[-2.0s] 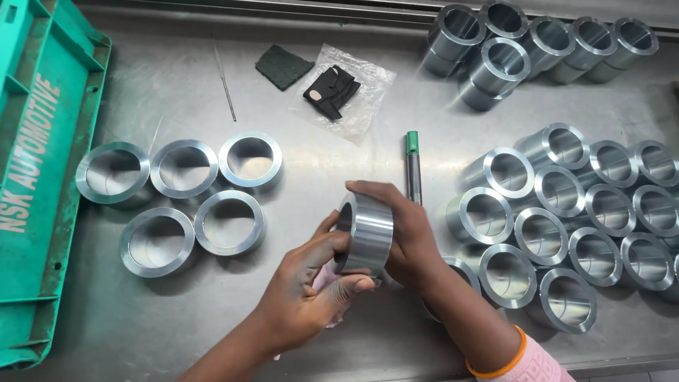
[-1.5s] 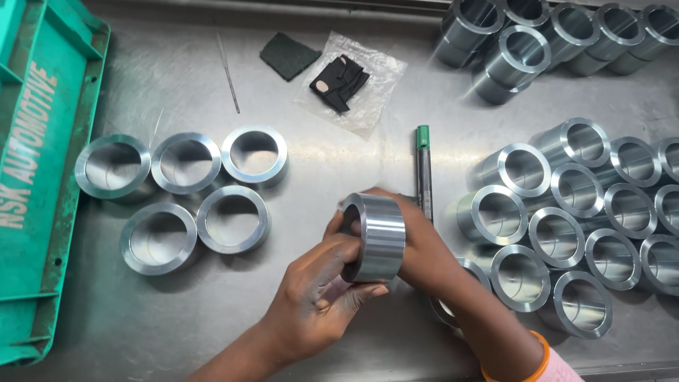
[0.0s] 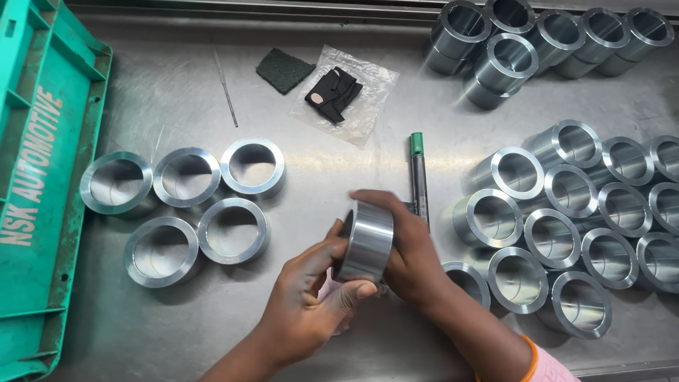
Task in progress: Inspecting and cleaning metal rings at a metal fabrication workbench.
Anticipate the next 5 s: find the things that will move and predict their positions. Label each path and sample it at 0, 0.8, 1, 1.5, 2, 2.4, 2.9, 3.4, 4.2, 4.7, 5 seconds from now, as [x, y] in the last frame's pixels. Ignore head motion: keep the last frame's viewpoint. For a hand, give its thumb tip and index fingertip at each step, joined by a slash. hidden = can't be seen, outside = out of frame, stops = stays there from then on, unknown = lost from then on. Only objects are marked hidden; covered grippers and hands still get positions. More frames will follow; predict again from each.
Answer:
shiny steel ring: [366, 242] [360, 231] [345, 224] [305, 230] [312, 252] [324, 273] [309, 192] [268, 186] stops
shiny steel ring: [253, 169] [253, 169] [253, 169] [253, 169] [253, 169] [253, 169] [249, 153] [236, 137] stops
shiny steel ring: [492, 219] [492, 219] [492, 219] [492, 219] [492, 219] [492, 219] [482, 207] [414, 228] [401, 246] [397, 241] [401, 245]
left hand: [374, 293]/[370, 270] [349, 248]/[364, 235] [308, 218]/[335, 222] [245, 208]/[296, 189] [253, 204]/[319, 188] [326, 290]/[296, 147] [340, 199]/[332, 170] [380, 251]/[397, 237] [415, 293]/[409, 262] [416, 296]/[406, 269] [414, 299]/[407, 265]
right hand: [355, 242]/[346, 212] [372, 216]/[352, 212] [334, 263]/[342, 208] [334, 274]/[313, 226] [319, 294]/[306, 226] [414, 206]/[423, 202] [461, 217]/[464, 183] [426, 230]/[422, 193] [387, 238]/[391, 196] [386, 242]/[375, 237] [386, 235]/[376, 234]

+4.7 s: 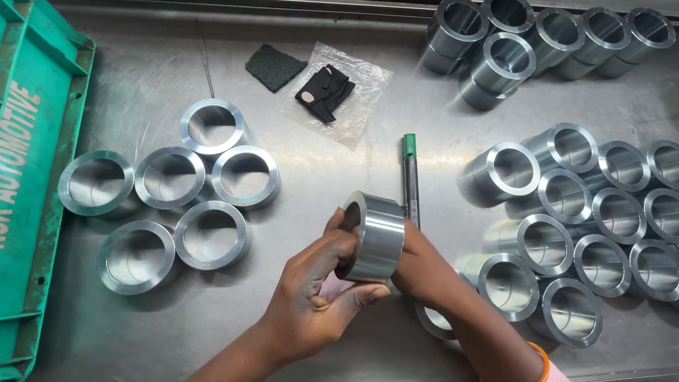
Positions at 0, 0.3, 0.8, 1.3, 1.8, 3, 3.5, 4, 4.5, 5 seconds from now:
shiny steel ring: [371, 237] [375, 241] [369, 241] [340, 219] [362, 233] [299, 253] [292, 227] [268, 221] stops
shiny steel ring: [510, 171] [510, 171] [510, 171] [510, 171] [510, 171] [510, 171] [507, 165] [420, 178] [367, 240] [379, 249]
left hand: [383, 294]/[374, 266] [381, 296]/[376, 261] [378, 293]/[372, 266] [297, 214]/[329, 213] [348, 240]/[369, 240] [260, 246]/[290, 155] [325, 247]/[316, 199] [321, 230]/[319, 212] [379, 303]/[373, 275] [383, 308]/[376, 275]
right hand: [358, 238]/[349, 233] [358, 231]/[349, 230] [357, 233]/[362, 192] [355, 234]/[341, 200] [389, 198]/[358, 209] [319, 364]/[289, 297] [455, 181]/[467, 152] [438, 214]/[448, 159] [360, 236]/[346, 231] [365, 235]/[362, 204]

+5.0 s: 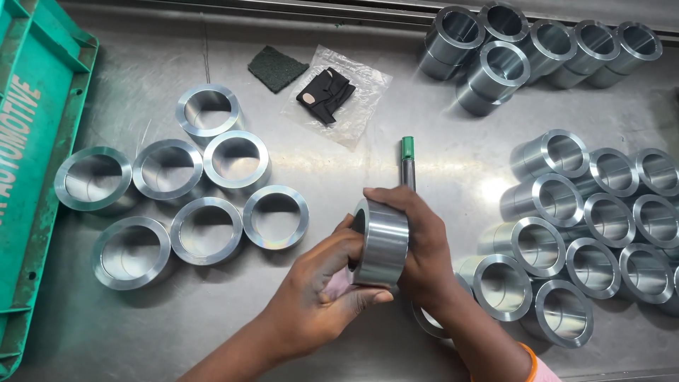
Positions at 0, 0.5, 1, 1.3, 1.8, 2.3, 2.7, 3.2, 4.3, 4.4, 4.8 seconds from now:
shiny steel ring: [380, 243] [375, 237] [375, 239] [371, 236] [352, 220] [361, 232] [336, 210] [303, 227] [242, 215] [244, 209] [246, 196]
left hand: [385, 298]/[379, 265] [383, 293]/[377, 252] [379, 292]/[372, 257] [376, 285]/[374, 257] [349, 251]/[359, 236] [354, 240]/[367, 237] [287, 197]/[324, 203] [237, 188]/[325, 185] [208, 183]/[259, 161] [205, 177]/[259, 160] [167, 173]/[261, 166]
right hand: [368, 229]/[365, 199] [366, 243]/[353, 229] [358, 230]/[355, 215] [356, 230]/[353, 209] [364, 225]/[356, 190] [395, 194]/[355, 200] [352, 240]/[355, 179] [350, 278]/[334, 238] [418, 184]/[421, 168] [447, 170]/[465, 153] [497, 173]/[525, 163]

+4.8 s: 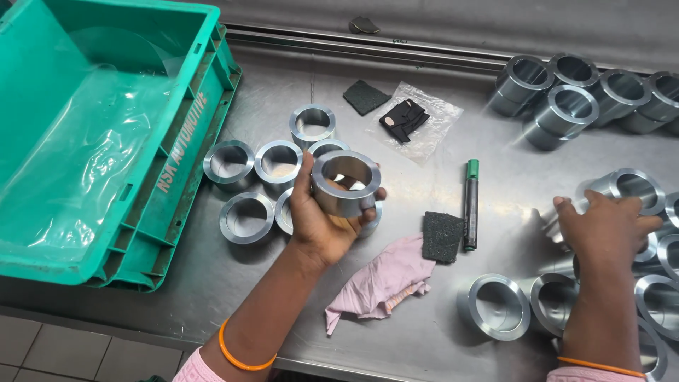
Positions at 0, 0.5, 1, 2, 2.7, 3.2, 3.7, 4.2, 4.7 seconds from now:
shiny steel ring: [346, 183] [246, 156] stops
shiny steel ring: [634, 242] [600, 222] [436, 207] [450, 206] [413, 182] [434, 238] [446, 252] [443, 257] [450, 251]
black marker with green cap: [470, 205] [470, 205] [470, 205] [470, 205] [470, 205] [499, 175] [510, 189] stops
dark green scouring pad: hidden hidden [443, 230] [443, 230] [443, 230] [466, 214] hidden hidden hidden
left hand: [301, 156]/[360, 162] [281, 165]/[245, 131] [410, 202]/[426, 212] [453, 255]/[448, 235] [427, 216]/[426, 201] [446, 258]/[444, 247] [454, 283]/[444, 259] [443, 282]/[440, 278] [447, 281]/[454, 254]
right hand: [561, 203]/[592, 197] [568, 221]/[592, 198] [457, 209]/[441, 170] [435, 221]/[425, 212] [420, 245]/[402, 238] [466, 228]/[454, 187] [465, 178]/[434, 195] [412, 217]/[401, 209] [441, 197]/[414, 200]

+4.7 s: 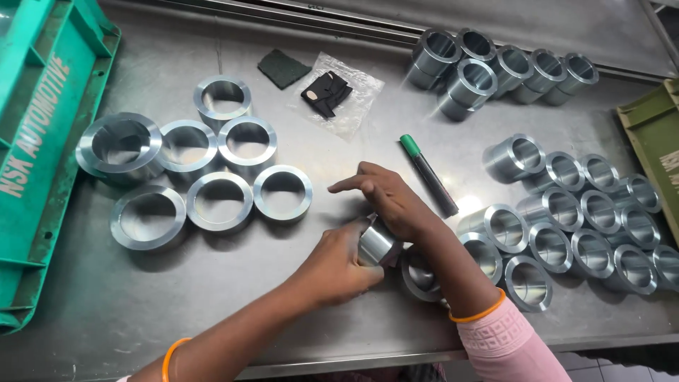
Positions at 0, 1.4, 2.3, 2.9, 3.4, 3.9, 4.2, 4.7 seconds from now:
shiny steel ring: [378, 243] [365, 203] [362, 199] [349, 194] [323, 183] [315, 193] [306, 197] [291, 210]
left hand: [376, 272]/[379, 242] [371, 235]/[370, 207] [369, 234]/[367, 212] [332, 187]/[348, 187] [283, 171]/[316, 180] [269, 160]/[317, 156] [250, 161]/[323, 160] [270, 191]/[289, 116]
right hand: [365, 186]/[335, 190] [365, 196]/[360, 166] [348, 198]/[350, 166] [380, 163]/[345, 188] [347, 202]/[338, 171] [318, 250]/[310, 202] [342, 221]/[333, 187] [330, 307]/[308, 241]

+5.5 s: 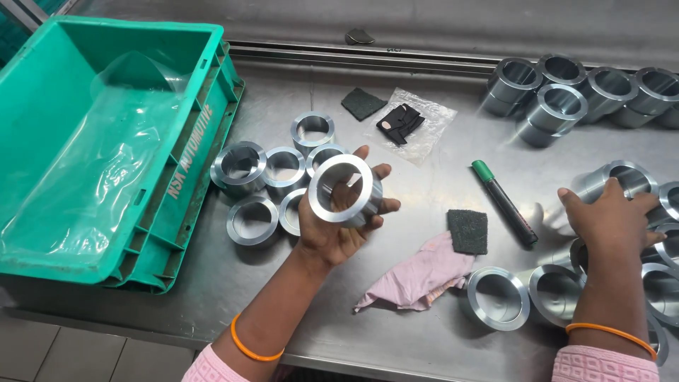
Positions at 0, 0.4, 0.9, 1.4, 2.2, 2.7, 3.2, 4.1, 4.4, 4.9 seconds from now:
shiny steel ring: [345, 191] [337, 175] [300, 166] [281, 163] [288, 167] stops
shiny steel ring: [626, 184] [630, 185] [590, 196] [513, 167] [438, 217] [422, 216] [415, 226] [447, 271] [446, 281] [440, 284]
pink cloth: [417, 275] [417, 275] [417, 275] [417, 275] [417, 275] [417, 275] [417, 275] [429, 237] [421, 240] [402, 241]
left hand: [321, 165]/[371, 147] [300, 160]/[356, 154] [334, 180]/[306, 139] [318, 177]/[307, 141] [443, 257]/[440, 243] [404, 212]/[440, 214] [400, 213]/[415, 242] [458, 310]/[449, 267] [449, 312]/[455, 270] [443, 309]/[457, 277]
right hand: [565, 194]/[613, 185] [573, 194]/[611, 174] [551, 197]/[550, 179] [511, 188]/[531, 142] [429, 218]/[422, 206] [424, 238]/[429, 270] [420, 243]/[421, 267] [457, 197]/[444, 226] [418, 215]/[416, 225] [394, 245]/[397, 236]

